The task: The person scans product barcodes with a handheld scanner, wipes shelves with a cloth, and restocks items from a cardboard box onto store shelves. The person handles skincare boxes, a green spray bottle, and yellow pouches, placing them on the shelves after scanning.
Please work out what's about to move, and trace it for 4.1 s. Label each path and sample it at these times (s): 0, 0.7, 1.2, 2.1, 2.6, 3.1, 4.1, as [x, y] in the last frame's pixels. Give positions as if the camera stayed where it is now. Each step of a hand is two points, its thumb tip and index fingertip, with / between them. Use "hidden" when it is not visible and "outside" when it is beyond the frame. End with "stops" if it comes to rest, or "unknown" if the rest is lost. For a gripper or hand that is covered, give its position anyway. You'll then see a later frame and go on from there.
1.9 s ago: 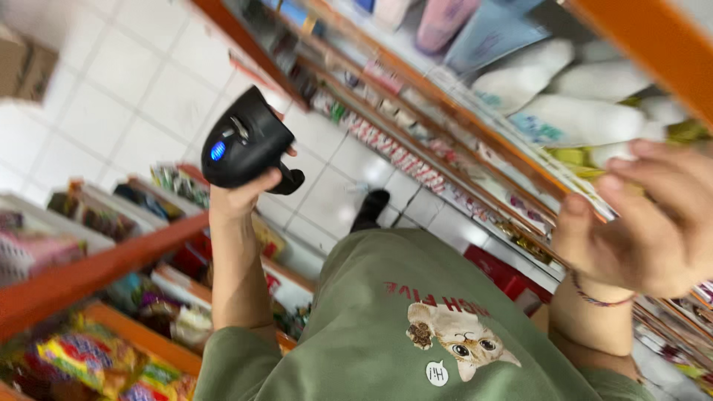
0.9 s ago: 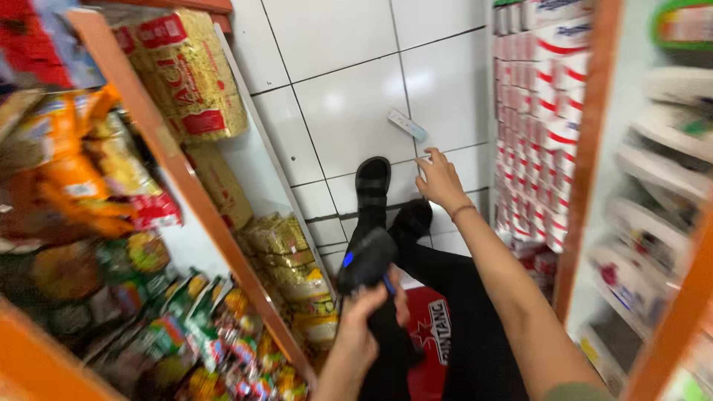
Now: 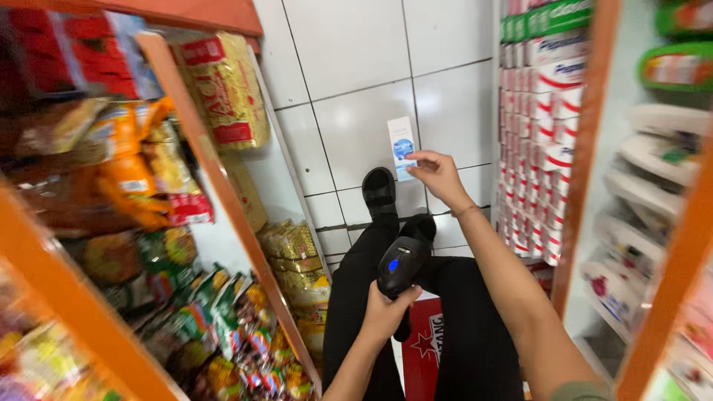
black barcode scanner: [403, 263] outside hidden hidden hidden hidden hidden
left hand: [418, 289]/[413, 289] [126, 108]/[72, 33] unknown

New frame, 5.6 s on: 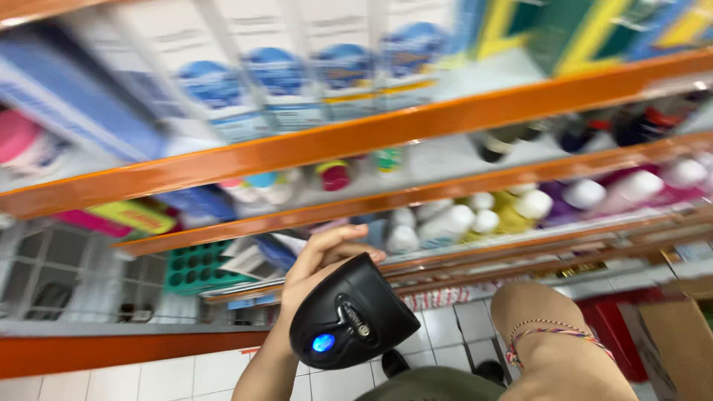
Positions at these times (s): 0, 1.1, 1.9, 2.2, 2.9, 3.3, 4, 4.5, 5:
black barcode scanner: [351, 315] outside outside outside outside outside outside outside outside
open cardboard box of supplies: [675, 348] [675, 348] [675, 348] [675, 348] [675, 348] [675, 348] outside outside outside
green spray bottle: hidden [598, 212] [598, 212] [598, 212] [598, 212] [598, 212] outside outside outside
olive green cloth: hidden [614, 267] [614, 267] [614, 267] hidden hidden [690, 284] outside outside
grey checked cloth: hidden [656, 267] [656, 267] [656, 267] outside outside outside outside outside
left hand: [362, 275]/[364, 244] outside/[709, 256] outside outside outside outside outside outside outside
right hand: [446, 345]/[434, 332] outside outside outside outside outside outside outside outside

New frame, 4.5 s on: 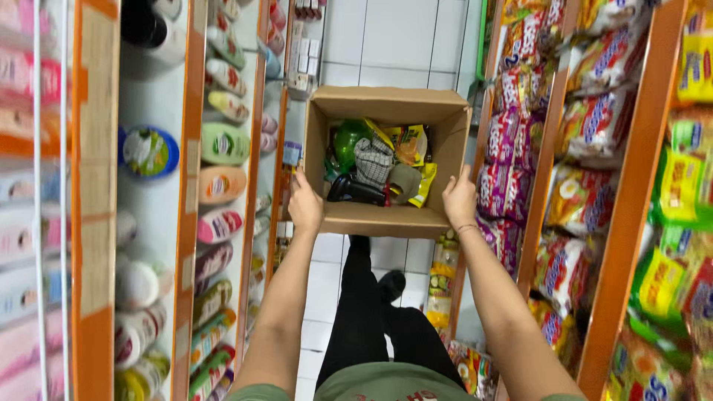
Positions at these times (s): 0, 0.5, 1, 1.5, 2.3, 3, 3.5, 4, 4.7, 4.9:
black barcode scanner: [354, 190] [352, 153] [352, 110] [354, 64] [343, 62] [343, 62] [343, 62] [343, 62] hidden hidden
open cardboard box of supplies: [385, 162] [398, 129] [399, 90] [395, 56] [379, 51] [360, 27] stops
green spray bottle: [350, 143] [350, 101] [352, 54] [351, 2] [336, 12] outside [381, 3] outside [39, 317] outside
olive green cloth: [404, 182] [406, 149] [408, 106] [417, 40] outside outside hidden hidden hidden hidden
grey checked cloth: [373, 162] [376, 123] [378, 78] [380, 34] [370, 22] [370, 22] [370, 22] [370, 22] hidden hidden
left hand: [310, 190]/[297, 165] [311, 149]/[300, 123] [309, 108]/[297, 76] [305, 65]/[291, 36] [350, 25]/[316, 6] [373, 11]/outside [395, 44]/outside [440, 123]/outside unknown
right hand: [453, 176]/[464, 166] [461, 146]/[472, 139] [466, 104]/[476, 94] [474, 60]/[485, 47] [476, 39]/[504, 12] [422, 43]/[432, 12] [434, 23]/[420, 24] [537, 33]/outside [257, 221]/[233, 302] [210, 331]/[142, 286]

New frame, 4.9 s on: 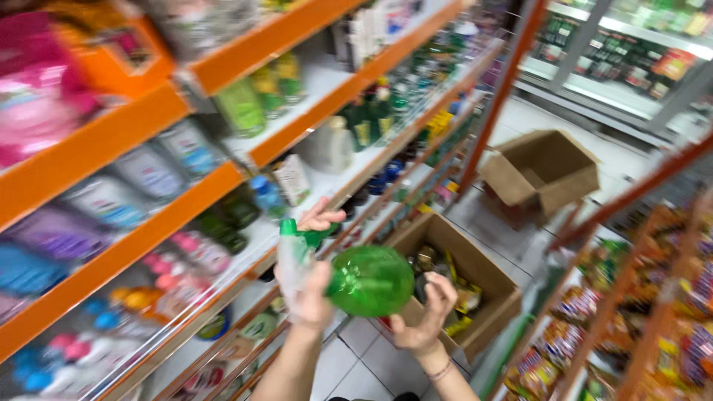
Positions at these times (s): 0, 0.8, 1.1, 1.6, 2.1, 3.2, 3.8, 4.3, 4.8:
green spray bottle: [359, 278] [124, 237] [146, 216] [54, 273] outside outside outside outside [153, 349]
left hand: [333, 265]/[326, 223] [65, 135]/[29, 124] [64, 116]/[29, 118] outside outside unknown
right hand: [388, 311]/[428, 284] [157, 286]/[192, 191] [152, 256]/[192, 176] [93, 316]/[100, 219] outside outside outside outside [174, 365]/[182, 295]

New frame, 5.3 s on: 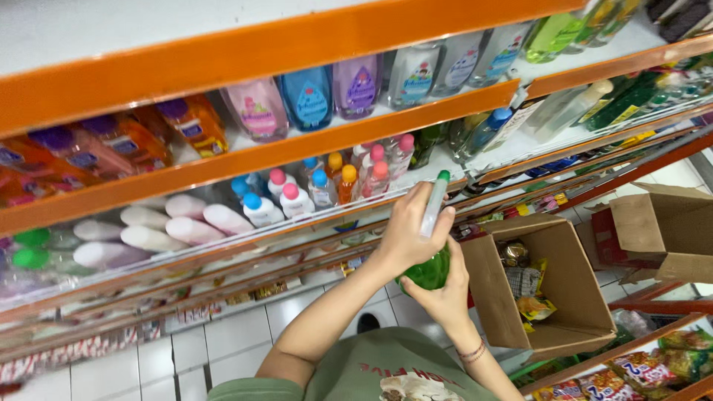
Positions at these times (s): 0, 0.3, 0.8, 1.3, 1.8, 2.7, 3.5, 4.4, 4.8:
green spray bottle: [427, 260] [386, 270] [286, 294] [189, 324] [172, 341] [340, 321] [471, 315] [460, 273] [459, 257]
olive green cloth: hidden hidden hidden hidden hidden hidden hidden [521, 326] [570, 335]
left hand: [450, 210]/[440, 198] [382, 226]/[371, 210] [203, 275]/[194, 266] outside outside [320, 304]/[314, 276] [548, 326]/[550, 313] [507, 292]/[514, 281] [513, 295]/[523, 276]
right hand: [404, 278]/[442, 233] [363, 296]/[383, 242] [250, 342]/[238, 280] [115, 392]/[79, 332] outside/[36, 347] [293, 345]/[326, 297] [507, 332]/[557, 328] [501, 324]/[512, 322] [544, 345]/[559, 346]

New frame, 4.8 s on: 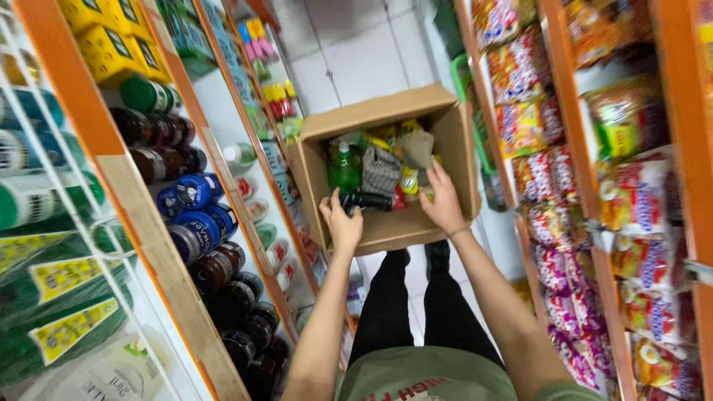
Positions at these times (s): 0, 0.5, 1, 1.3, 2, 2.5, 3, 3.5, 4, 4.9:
olive green cloth: [417, 148] [380, 275] outside outside hidden hidden hidden hidden hidden outside
left hand: [357, 206]/[336, 187] [362, 278]/[363, 244] outside outside unknown
right hand: [421, 189]/[427, 168] [388, 317]/[395, 298] outside outside outside unknown

